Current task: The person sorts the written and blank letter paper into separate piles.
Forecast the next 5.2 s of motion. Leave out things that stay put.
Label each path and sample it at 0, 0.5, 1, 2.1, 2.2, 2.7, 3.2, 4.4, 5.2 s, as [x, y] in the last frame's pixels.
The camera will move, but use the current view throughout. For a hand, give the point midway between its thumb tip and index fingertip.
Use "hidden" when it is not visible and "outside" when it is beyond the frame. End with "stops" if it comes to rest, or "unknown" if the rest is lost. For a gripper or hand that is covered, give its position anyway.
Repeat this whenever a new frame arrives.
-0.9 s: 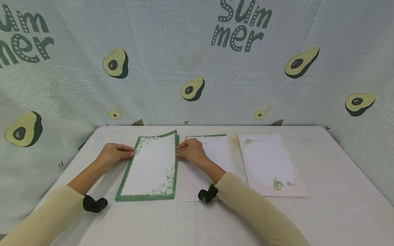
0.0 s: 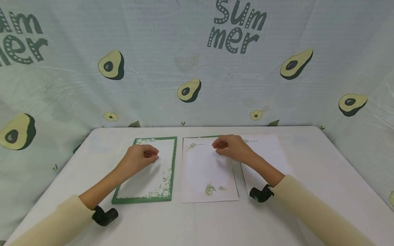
left hand: [156, 156] [167, 159] [173, 159] [180, 158] [180, 157] [179, 155] [180, 152] [182, 155] [184, 155]
right hand: [212, 149] [229, 151] [228, 154] [225, 155] [226, 155] [225, 155] [223, 151] [224, 150] [226, 152]

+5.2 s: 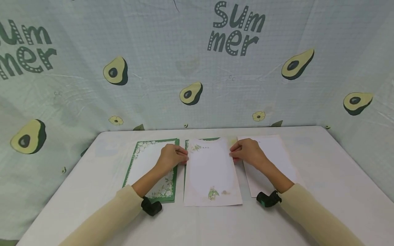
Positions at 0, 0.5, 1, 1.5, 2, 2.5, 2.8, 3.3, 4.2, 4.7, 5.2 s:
pink letter paper with writing: [211, 171] [211, 170] [214, 164] [218, 162] [219, 161] [220, 160] [222, 160] [228, 158] [251, 157] [262, 155] [269, 160]
left hand: [186, 156] [185, 154] [187, 149] [191, 146] [193, 143] [195, 142] [196, 143] [202, 140] [223, 140] [233, 139] [238, 144]
right hand: [228, 154] [228, 152] [231, 147] [235, 144] [237, 142] [238, 142] [240, 143] [247, 140] [269, 140] [279, 138] [284, 141]

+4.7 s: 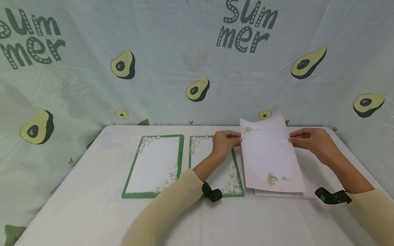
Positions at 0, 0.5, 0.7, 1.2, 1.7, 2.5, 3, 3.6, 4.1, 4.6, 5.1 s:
pink letter paper with writing: [269, 154] [275, 159] [277, 161] [278, 163] stops
left hand: [239, 137] [244, 142] [246, 143] [248, 146] [244, 148] [235, 146] [209, 144] [186, 148] stops
right hand: [286, 137] [290, 140] [291, 141] [291, 145] [289, 147] [289, 146] [265, 149] [251, 152] [242, 153] [235, 155] [232, 154]

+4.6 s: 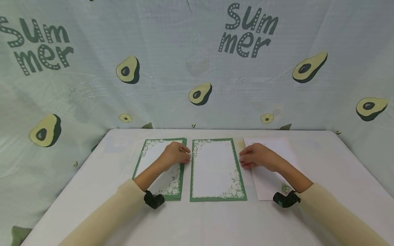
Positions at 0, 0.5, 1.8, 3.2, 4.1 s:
green-bordered floral letter paper: [216, 169] [216, 169] [214, 161] [180, 155] [156, 159]
left hand: [188, 155] [189, 152] [188, 147] [153, 143] [132, 146]
right hand: [237, 158] [234, 157] [232, 149] [200, 142] [178, 148]

